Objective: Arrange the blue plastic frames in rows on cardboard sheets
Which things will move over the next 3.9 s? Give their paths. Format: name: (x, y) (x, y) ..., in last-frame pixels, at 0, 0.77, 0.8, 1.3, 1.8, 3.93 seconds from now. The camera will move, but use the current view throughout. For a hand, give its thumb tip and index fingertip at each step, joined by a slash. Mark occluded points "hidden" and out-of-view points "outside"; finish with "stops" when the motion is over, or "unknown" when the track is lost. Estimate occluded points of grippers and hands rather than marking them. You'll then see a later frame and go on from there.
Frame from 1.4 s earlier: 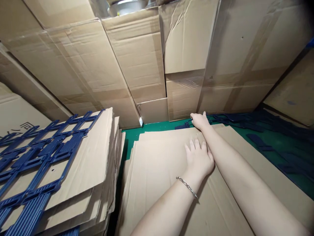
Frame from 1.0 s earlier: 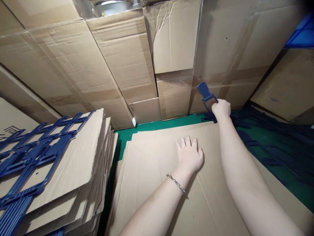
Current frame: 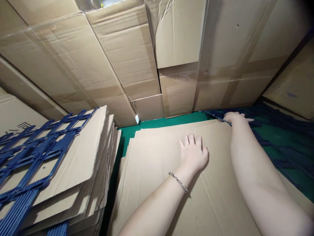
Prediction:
blue plastic frame: (226, 104) (214, 118) (214, 118) (222, 111) hidden hidden
left hand: (204, 146)/(200, 137) (208, 145)/(200, 137) (208, 145)/(200, 138) (208, 146)/(199, 136) (207, 147)/(201, 137) (163, 184)/(147, 166)

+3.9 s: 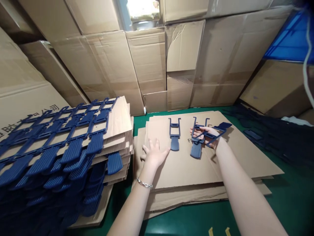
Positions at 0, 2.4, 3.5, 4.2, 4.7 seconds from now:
blue plastic frame: hidden (174, 131) (170, 136) (169, 134) (168, 132)
left hand: (168, 147)/(156, 139) (178, 153)/(180, 146) (178, 156)/(174, 148) (176, 154)/(172, 142) (175, 151)/(170, 141)

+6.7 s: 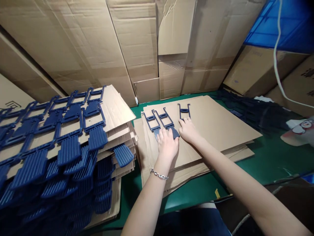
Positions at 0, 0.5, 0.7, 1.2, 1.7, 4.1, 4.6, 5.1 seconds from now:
blue plastic frame: (185, 116) (177, 118) (176, 117) stops
bunch of blue plastic frames: hidden hidden hidden hidden hidden (247, 111) (245, 104) (257, 80)
left hand: (176, 137)/(170, 129) (177, 135)/(168, 125) (175, 135)/(166, 126) (175, 136)/(167, 127) (173, 135)/(166, 126) (253, 187)/(239, 181) (248, 182)/(237, 181) (256, 191)/(244, 189)
right hand: (180, 128)/(178, 121) (179, 132)/(174, 124) (178, 130)/(172, 123) (175, 127)/(171, 119) (176, 127)/(172, 119) unknown

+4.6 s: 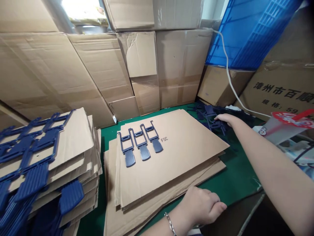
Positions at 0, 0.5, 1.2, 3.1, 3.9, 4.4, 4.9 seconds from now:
bunch of blue plastic frames: (213, 119) (209, 102) (141, 149) (168, 152) (175, 155) (163, 158) (158, 166)
left hand: (223, 207)/(214, 206) (227, 220)/(217, 217) (150, 154)/(158, 147) (172, 160)/(169, 145) (180, 167)/(182, 153) (161, 153)/(169, 151) (167, 156)/(172, 155)
right hand: (215, 119)/(216, 122) (210, 107)/(212, 108) (151, 158)/(156, 146) (218, 118)/(218, 118) (211, 111)/(209, 108) (171, 149)/(164, 147) (167, 149)/(163, 141)

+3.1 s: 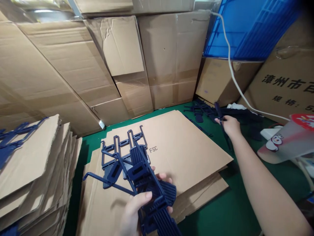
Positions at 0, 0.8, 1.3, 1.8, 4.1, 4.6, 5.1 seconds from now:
blue plastic frame: hidden hidden hidden hidden outside outside (162, 226)
bunch of blue plastic frames: (145, 184) (152, 190) (125, 211) (115, 226) outside outside outside
left hand: (152, 191)/(151, 167) (162, 206)/(167, 181) (141, 178)/(153, 174) (147, 184)/(154, 184) (169, 230)/(181, 213) (158, 208)/(173, 200) (156, 198)/(168, 190)
right hand: (218, 121)/(218, 121) (209, 114)/(208, 109) (144, 187)/(137, 179) (147, 176)/(145, 160) unknown

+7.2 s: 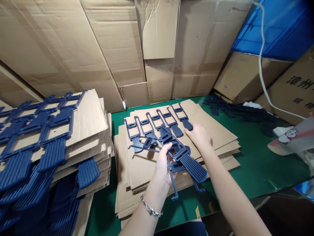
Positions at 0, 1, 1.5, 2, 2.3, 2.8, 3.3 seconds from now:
blue plastic frame: (181, 152) (172, 145) (200, 110) (203, 116) (196, 114) (191, 114) (192, 117)
bunch of blue plastic frames: (167, 149) (160, 146) (167, 147) stops
left hand: (172, 143)/(176, 146) (165, 137)/(163, 136) (167, 139)/(168, 136) (168, 140)/(170, 137) (169, 141)/(172, 138) (168, 141)/(172, 139) (170, 139)/(177, 137)
right hand: (187, 129)/(191, 130) (185, 155)/(189, 156) (206, 121)/(204, 123) (208, 129)/(210, 123) (202, 126)/(202, 123) (197, 127)/(197, 123) (200, 137)/(197, 133)

